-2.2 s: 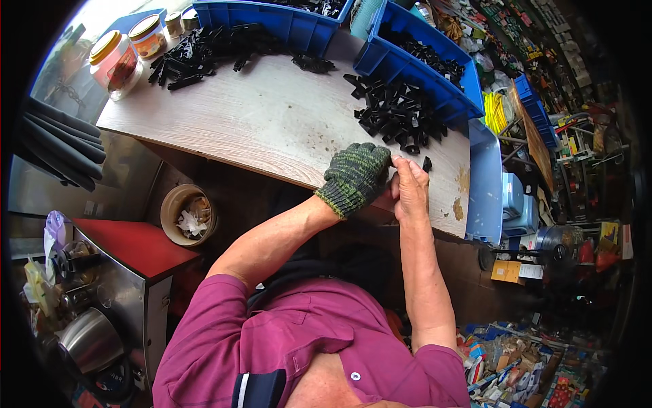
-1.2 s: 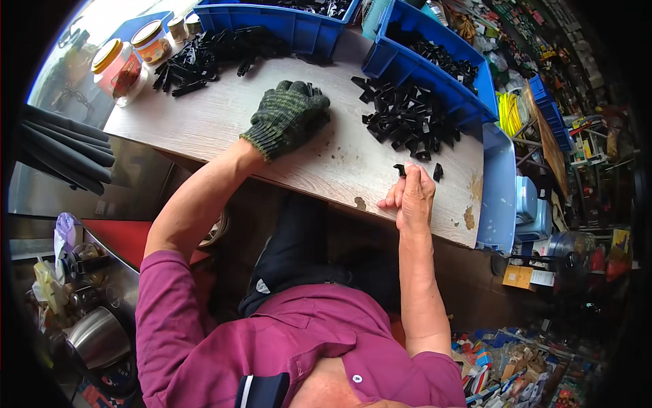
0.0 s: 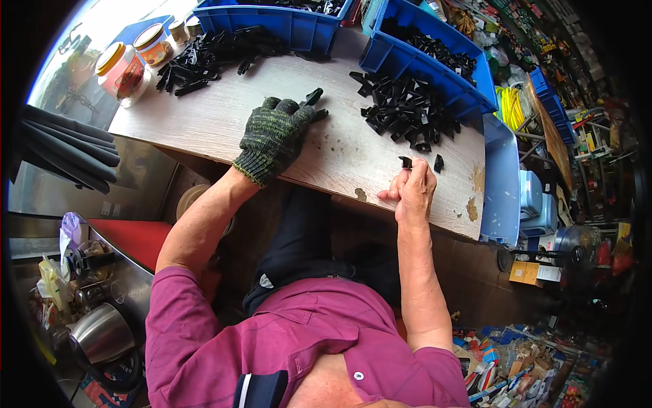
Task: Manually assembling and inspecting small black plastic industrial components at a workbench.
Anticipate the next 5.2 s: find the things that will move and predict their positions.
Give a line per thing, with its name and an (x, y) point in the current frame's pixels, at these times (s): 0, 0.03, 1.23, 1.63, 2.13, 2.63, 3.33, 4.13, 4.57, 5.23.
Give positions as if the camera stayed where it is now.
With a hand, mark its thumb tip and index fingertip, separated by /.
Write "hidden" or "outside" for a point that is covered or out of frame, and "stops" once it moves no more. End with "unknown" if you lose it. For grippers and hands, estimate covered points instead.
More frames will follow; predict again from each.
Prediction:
short black plastic clip lever: (405, 162) (405, 162) (408, 167) (409, 170) (465, 168) hidden hidden hidden hidden hidden
long black plastic clip body: (320, 115) (319, 115) (399, 173) (405, 172) (459, 163) hidden hidden hidden hidden hidden
short black plastic clip lever: (439, 163) (439, 163) (439, 163) (439, 163) (439, 163) (439, 163) (402, 166) (415, 167) (412, 170) (422, 173)
long black plastic clip body: (313, 98) (315, 97) (319, 98) (319, 98) (318, 91) (344, 116) (335, 120) (374, 152) (402, 176) (413, 170)
left hand: (305, 126)/(321, 113) (306, 126)/(321, 110) (386, 169)/(385, 161) (397, 166)/(396, 153) (329, 93)/(320, 84) (328, 131)/(348, 115) (396, 176)/(392, 163) (368, 154)/(366, 143) (393, 171)/(392, 163) (384, 142)/(389, 132)
right hand: (419, 155)/(408, 173) (419, 155)/(408, 173) (423, 161)/(407, 170) (418, 165)/(410, 180) (479, 166)/(466, 177) (447, 152)/(450, 166) (403, 159)/(401, 170) (427, 161)/(414, 182) (425, 165)/(411, 172) (436, 167)/(426, 182)

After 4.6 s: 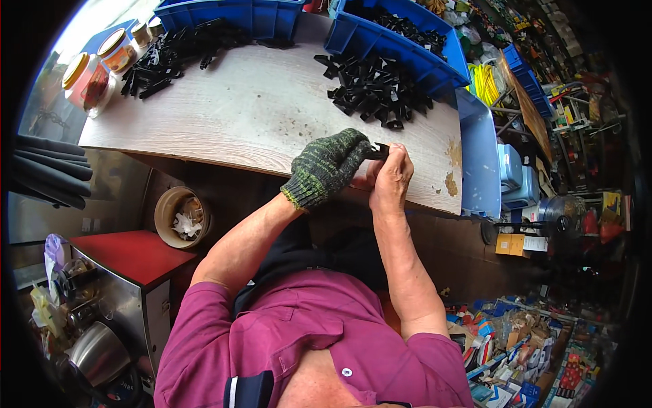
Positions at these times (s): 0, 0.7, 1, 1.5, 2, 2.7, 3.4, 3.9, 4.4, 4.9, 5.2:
short black plastic clip lever: (383, 148) (394, 150) (461, 148) (456, 130) stops
long black plastic clip body: (373, 154) (385, 148) (455, 142) (454, 134) stops
short black plastic clip lever: hidden hidden hidden hidden (354, 101) (347, 103) (335, 123) (343, 122) stops
long black plastic clip body: hidden hidden hidden hidden hidden hidden hidden (230, 62) (257, 92) (290, 132) (309, 124)
left hand: (363, 150)/(362, 142) (351, 122)/(356, 111) (338, 101)/(349, 95) (312, 96)/(315, 83) (311, 104)/(311, 90) (333, 121)/(328, 100) (300, 107)/(293, 89) (220, 70)/(216, 66) (246, 91)/(245, 80) (280, 130)/(277, 121) (296, 132)/(293, 121)
right hand: (396, 141)/(382, 150) (409, 143)/(400, 159) (476, 147)/(464, 149) (398, 125)/(399, 132) (341, 102)/(356, 91) (350, 92)/(353, 100) (340, 110)/(339, 129) (353, 110)/(346, 132) (355, 113)/(346, 133) (357, 116)/(345, 132) (359, 118)/(346, 133)

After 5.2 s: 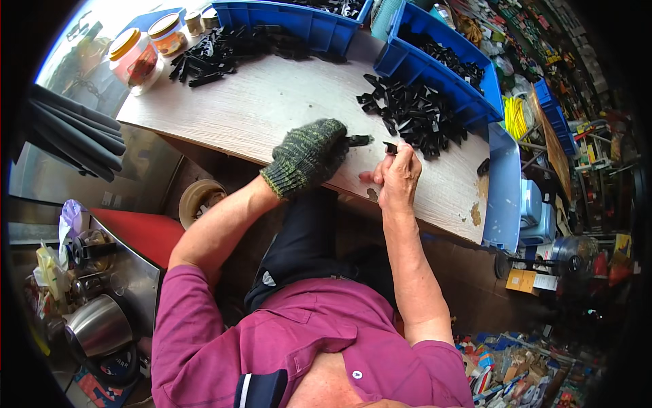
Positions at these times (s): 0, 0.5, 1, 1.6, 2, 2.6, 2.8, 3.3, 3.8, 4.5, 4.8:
long black plastic clip body: (357, 141) (385, 158) (415, 157) (444, 156) hidden hidden hidden hidden hidden hidden hidden
short black plastic clip lever: hidden hidden hidden hidden hidden (440, 153) (440, 154) (439, 155) (432, 161) (402, 163) (401, 164)
left hand: (343, 147)/(342, 135) (370, 156)/(372, 146) (384, 156)/(385, 140) (379, 150)/(378, 135) (385, 153)/(384, 138) (391, 161)/(391, 146) (394, 166)/(394, 149) (396, 169)/(397, 151) (396, 171)/(397, 152) (394, 172)/(394, 161) (382, 169)/(386, 159)
right hand: (403, 142)/(389, 154) (406, 146)/(393, 157) (404, 148)/(397, 163) (458, 151)/(446, 162) (463, 160)/(461, 166) (428, 151)/(434, 147) (426, 150)/(435, 146) (426, 153)/(433, 154) (424, 159)/(434, 159) (406, 155)/(401, 160) (401, 148)/(389, 163)

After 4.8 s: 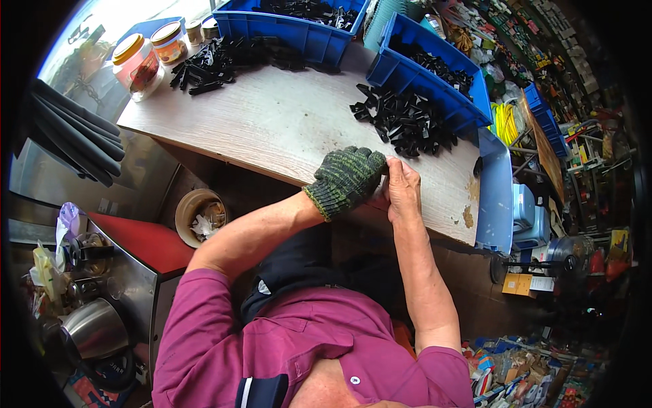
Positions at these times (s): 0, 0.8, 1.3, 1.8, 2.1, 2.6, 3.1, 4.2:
short black plastic clip lever: (392, 169) (390, 169) (400, 169) (398, 170) (402, 170) (403, 173) (465, 173) (476, 190)
long black plastic clip body: hidden (329, 91) (353, 107) (392, 174) (396, 174) (432, 170) (460, 168) (474, 185)
left hand: (373, 175)/(377, 165) (313, 104)/(314, 87) (333, 115)/(336, 104) (378, 171)/(381, 165) (378, 171)/(382, 156) (391, 170)/(393, 159) (359, 118)/(362, 114) (396, 167)/(393, 153)
right hand: (391, 154)/(381, 168) (398, 160)/(388, 173) (409, 165)/(395, 177) (411, 168)/(398, 172) (411, 170)/(400, 182) (411, 169)/(403, 182) (473, 173)/(461, 182) (401, 156)/(391, 162)

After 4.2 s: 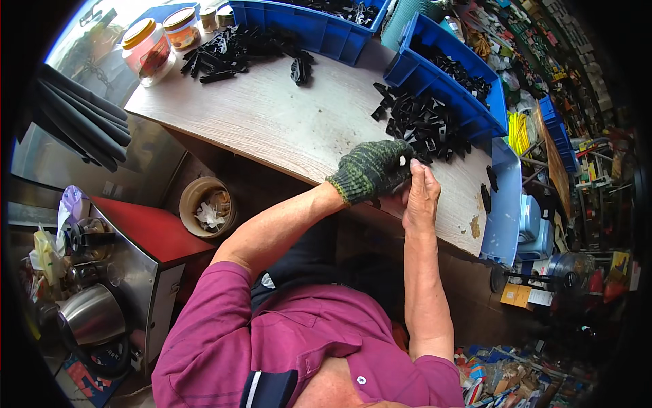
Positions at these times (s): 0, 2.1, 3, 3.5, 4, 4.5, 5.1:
short black plastic clip lever: (412, 159) (413, 172) (421, 175) (413, 176) (418, 181) hidden hidden
long black plastic clip body: (297, 71) (383, 165) (402, 175) (405, 177) (412, 180) hidden hidden
left hand: (411, 172)/(409, 157) (368, 159)/(369, 146) (389, 172)/(390, 161) (394, 168)/(396, 160) (395, 175)/(401, 162) (385, 114)/(381, 107) (380, 132)/(382, 126)
right hand: (417, 161)/(406, 166) (424, 171)/(410, 181) (435, 173)/(419, 181) (424, 172)/(413, 184) (432, 176)/(423, 189) (493, 198)/(482, 200) (430, 166)/(426, 172)

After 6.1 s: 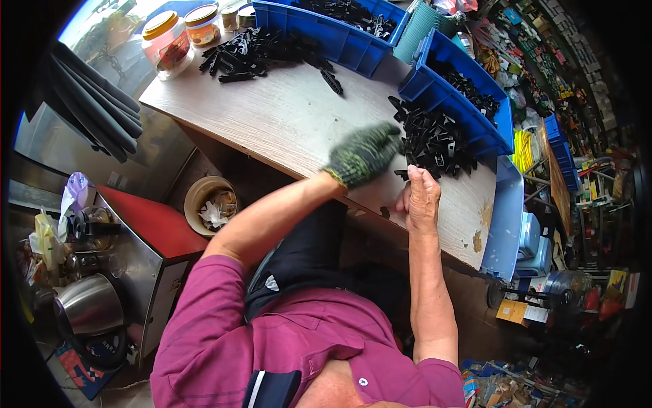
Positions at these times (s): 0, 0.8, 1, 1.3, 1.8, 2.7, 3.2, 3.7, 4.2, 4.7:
short black plastic clip lever: (402, 174) (414, 176) (422, 177) (424, 180) (419, 182) (491, 201) hidden hidden hidden hidden
long black plastic clip body: (332, 83) (339, 86) (379, 135) (414, 185) (414, 185) (486, 196) hidden hidden hidden hidden
long black plastic clip body: (236, 76) (236, 76) (236, 76) (236, 76) (236, 76) (236, 76) (236, 76) (236, 76) (254, 81) (273, 87)
left hand: (394, 139)/(391, 123) (335, 89)/(334, 84) (370, 139)/(369, 129) (399, 181)/(402, 172) (402, 181)/(404, 171) (390, 106)/(394, 104) (408, 146)/(405, 141) (408, 180)/(417, 161) (254, 82)/(248, 66) (285, 107)/(278, 98)
right hand: (410, 166)/(404, 177) (425, 169)/(415, 181) (431, 171)/(420, 185) (436, 177)/(423, 184) (433, 177)/(421, 187) (499, 200)/(489, 208) (440, 168)/(430, 167) (413, 167)/(406, 175) (425, 168)/(408, 180) (426, 168)/(412, 182)

